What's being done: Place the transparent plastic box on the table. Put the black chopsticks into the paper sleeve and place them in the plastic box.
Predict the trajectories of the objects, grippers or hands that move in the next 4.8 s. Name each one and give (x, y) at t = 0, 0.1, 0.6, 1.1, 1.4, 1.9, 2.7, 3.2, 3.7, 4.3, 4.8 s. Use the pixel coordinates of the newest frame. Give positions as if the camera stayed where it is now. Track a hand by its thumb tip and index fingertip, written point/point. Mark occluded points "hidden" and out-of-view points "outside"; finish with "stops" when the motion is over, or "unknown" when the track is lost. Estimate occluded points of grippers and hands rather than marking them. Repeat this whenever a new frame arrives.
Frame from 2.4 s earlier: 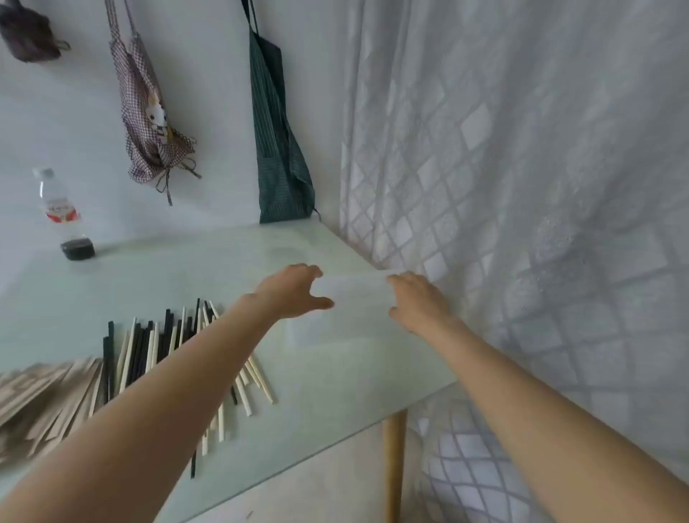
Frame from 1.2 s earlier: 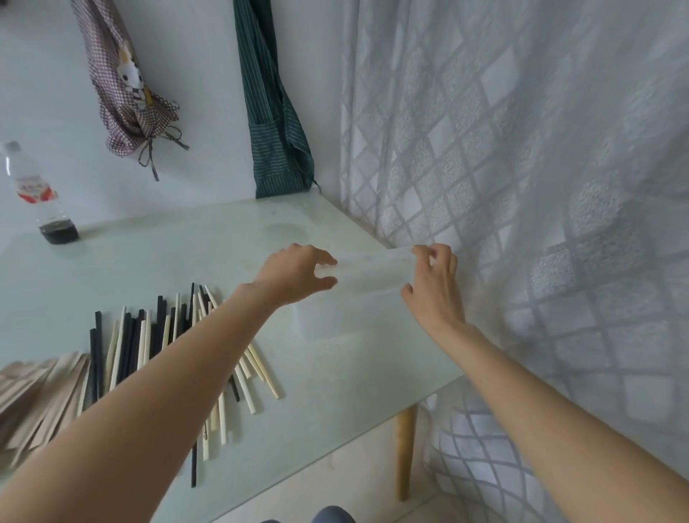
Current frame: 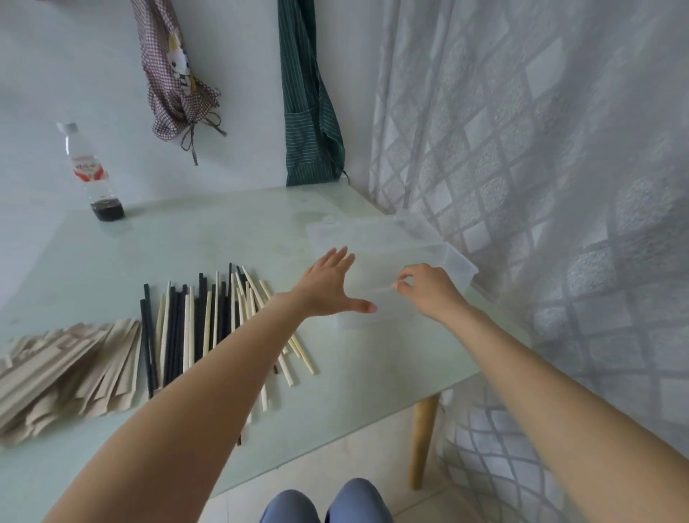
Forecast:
brown paper sleeve: hidden hidden hidden (48, 362) (67, 358) (91, 350) (126, 338) (134, 345) (142, 346) (165, 341) (181, 338)
black chopstick: (151, 334) (151, 334) (151, 334) (151, 334) (156, 337) (184, 298) (260, 250) (254, 258) (241, 275) (223, 294) (208, 309)
left hand: (375, 306)/(350, 250) (354, 300)/(342, 256) (108, 329)/(131, 317) (62, 353)/(50, 365) (32, 366)/(52, 376) (79, 349)/(90, 356) (159, 326)/(156, 333) (146, 332)/(143, 352) (144, 336)/(151, 348) (169, 333)/(175, 348) (185, 327)/(184, 350)
right hand: (396, 280)/(398, 278) (388, 279)/(386, 271) (195, 327)/(191, 312) (157, 359)/(158, 352) (157, 359)/(157, 358) (171, 332)/(163, 335) (189, 293)/(188, 295) (179, 287)/(175, 289) (205, 282)/(202, 288) (202, 291)/(197, 299) (249, 297)/(239, 310)

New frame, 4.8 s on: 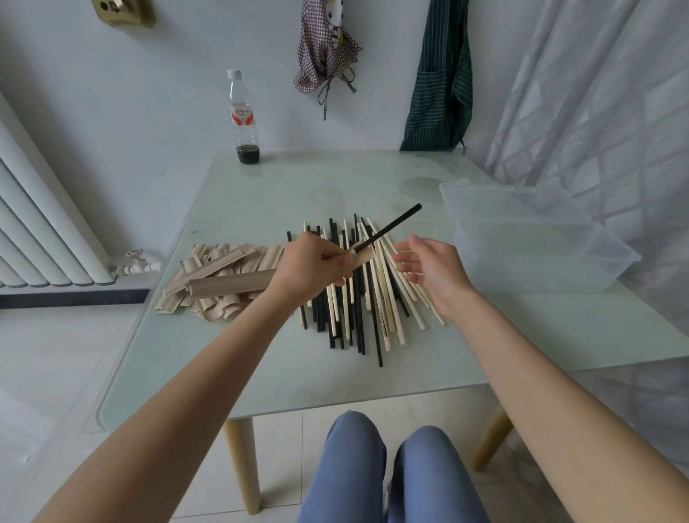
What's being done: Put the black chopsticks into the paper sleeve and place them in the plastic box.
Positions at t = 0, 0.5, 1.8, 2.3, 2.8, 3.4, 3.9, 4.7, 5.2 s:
brown paper sleeve: (350, 262) (356, 262) (353, 258) (353, 255) (358, 253) (372, 249) (492, 236) (504, 263) (499, 266)
black chopstick: (364, 244) (371, 245) (373, 235) (378, 233) (382, 230) (396, 231) (501, 231) (524, 266) (535, 264)
black chopstick: (395, 286) (393, 282) (429, 207) (418, 217) (401, 227) (401, 233) (505, 234) (526, 268) (535, 267)
left hand: (355, 253)/(351, 273) (360, 249)/(357, 269) (364, 250)/(363, 266) (364, 251)/(363, 264) (370, 249)/(367, 262) (381, 243)/(374, 261) (517, 229)/(491, 245) (517, 251)/(516, 253) (406, 199)/(418, 199)
right hand: (405, 239)/(393, 250) (391, 290)/(398, 282) (376, 240)/(377, 247) (391, 229)/(391, 231) (399, 226)/(398, 226) (400, 234)/(402, 246) (531, 227)/(521, 226) (545, 255)/(534, 256) (457, 222)/(440, 224)

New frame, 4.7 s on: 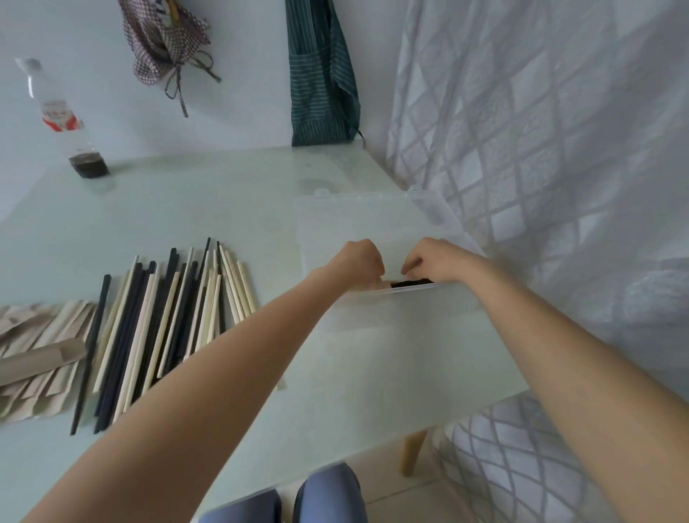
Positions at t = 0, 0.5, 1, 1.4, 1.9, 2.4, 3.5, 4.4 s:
brown paper sleeve: (371, 287) (361, 294) (349, 301) stops
brown paper sleeve: (30, 364) (30, 364) (43, 354) (59, 334) (43, 329) (44, 357) (31, 389) (85, 360)
black chopstick: (91, 350) (91, 350) (91, 350) (96, 344) (104, 308) (140, 259) (136, 280) (125, 309)
left hand: (377, 276)/(378, 277) (200, 240)/(226, 235) (18, 365)/(25, 368) outside outside/(7, 355) outside outside/(13, 403) (26, 367)/(52, 386)
right hand: (410, 276)/(403, 275) (275, 263)/(263, 263) (80, 365)/(83, 364) (90, 350)/(84, 364) (73, 339)/(60, 352) (85, 288)/(73, 296) (69, 324)/(52, 337) (69, 346)/(61, 350)

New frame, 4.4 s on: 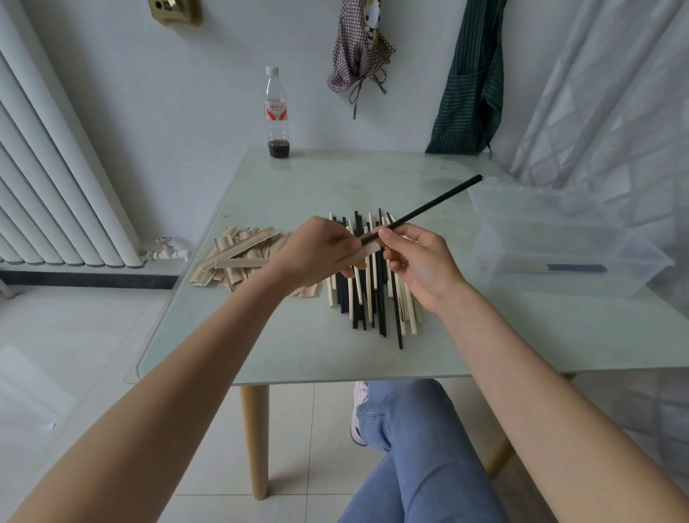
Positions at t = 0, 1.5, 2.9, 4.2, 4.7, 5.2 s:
brown paper sleeve: (339, 262) (364, 243) (358, 243) (346, 254) (348, 246) (377, 246)
black chopstick: (404, 220) (374, 233) (366, 229) (365, 246) (364, 235) (395, 235)
black chopstick: hidden (407, 255) (428, 246) (423, 256) (415, 232) (439, 230)
left hand: (358, 239)/(361, 258) (372, 237)/(365, 251) (358, 237)/(359, 254) (349, 251)/(355, 255) (347, 244)/(354, 254) (378, 243)/(385, 253)
right hand: (377, 234)/(377, 234) (417, 263)/(411, 261) (439, 261)/(433, 259) (414, 252)/(417, 256) (429, 238)/(432, 247) (419, 235)/(417, 236)

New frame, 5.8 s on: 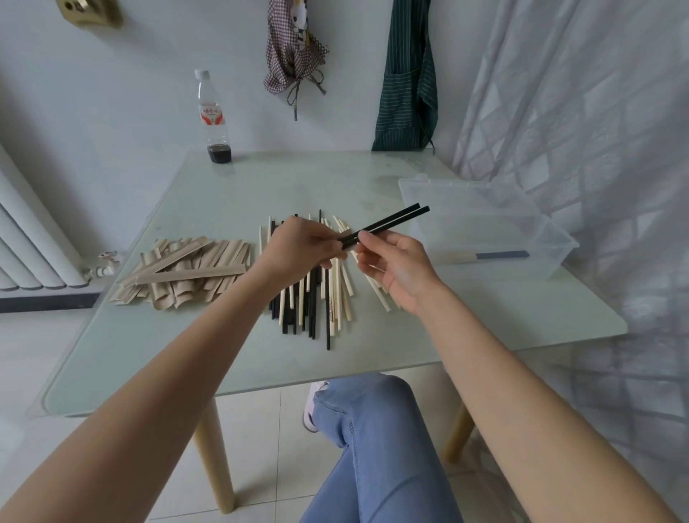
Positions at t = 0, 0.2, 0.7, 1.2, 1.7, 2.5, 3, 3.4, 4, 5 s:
brown paper sleeve: (337, 244) (359, 241) (449, 222) (463, 245) (453, 258) stops
black chopstick: (357, 234) (379, 233) (463, 220) (496, 244) (490, 255) stops
black chopstick: (366, 235) (383, 237) (463, 224) (496, 248) (490, 258) stops
brown paper sleeve: (189, 275) (189, 275) (189, 275) (189, 275) (189, 275) (189, 275) (227, 280) (231, 262) (230, 256) (236, 244)
black chopstick: hidden hidden hidden hidden hidden hidden (281, 268) (283, 273) (281, 258) (308, 234)
left hand: (334, 245)/(344, 247) (358, 242)/(365, 241) (447, 226)/(456, 220) (482, 244)/(485, 246) (468, 228)/(474, 226) (230, 257)/(242, 254) (218, 270)/(228, 267) (224, 255)/(230, 243) (223, 244)/(233, 256) (223, 233)/(230, 253)
right hand: (358, 235)/(361, 239) (392, 229)/(394, 232) (475, 206)/(489, 193) (505, 236)/(510, 245) (489, 236)/(496, 244) (288, 260)/(284, 249) (282, 276)/(284, 271) (281, 274)/(284, 273) (273, 249)/(277, 251) (289, 225)/(286, 241)

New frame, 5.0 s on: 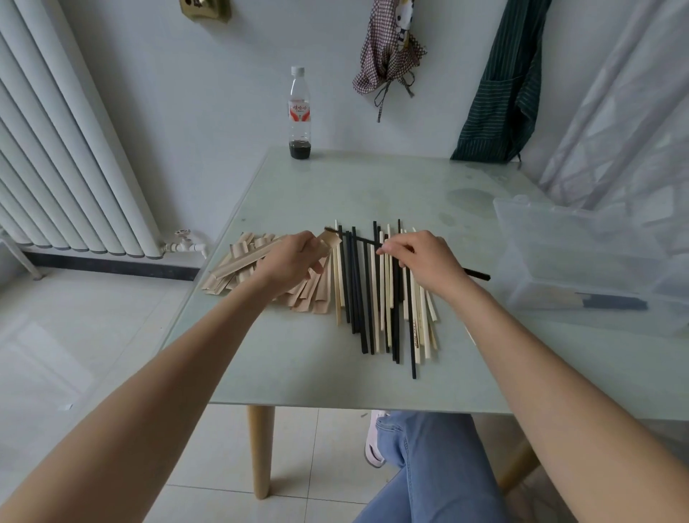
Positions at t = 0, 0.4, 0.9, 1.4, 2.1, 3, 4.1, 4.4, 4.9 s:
brown paper sleeve: (318, 246) (326, 247) (339, 263) (350, 263) (356, 267) (339, 262) (350, 252) (352, 250) (364, 251)
black chopstick: (404, 251) (415, 253) (404, 254) (393, 253) (377, 259) (356, 252) (371, 244) (374, 241) (389, 243)
black chopstick: hidden hidden hidden hidden (404, 281) (400, 277) (419, 229) (411, 222) (419, 231)
left hand: (318, 238)/(320, 259) (326, 245)/(329, 258) (337, 251)/(343, 258) (339, 253)/(344, 267) (346, 257)/(352, 270) (332, 258)/(338, 271) (349, 256)/(354, 267) (353, 250)/(359, 261) (367, 252)/(369, 265)
right hand: (385, 239)/(377, 254) (386, 246)/(383, 259) (378, 251)/(376, 251) (393, 247)/(390, 243) (410, 242)/(409, 233) (403, 280)/(402, 278) (397, 238)/(393, 237) (383, 240)/(382, 239) (403, 232)/(401, 235)

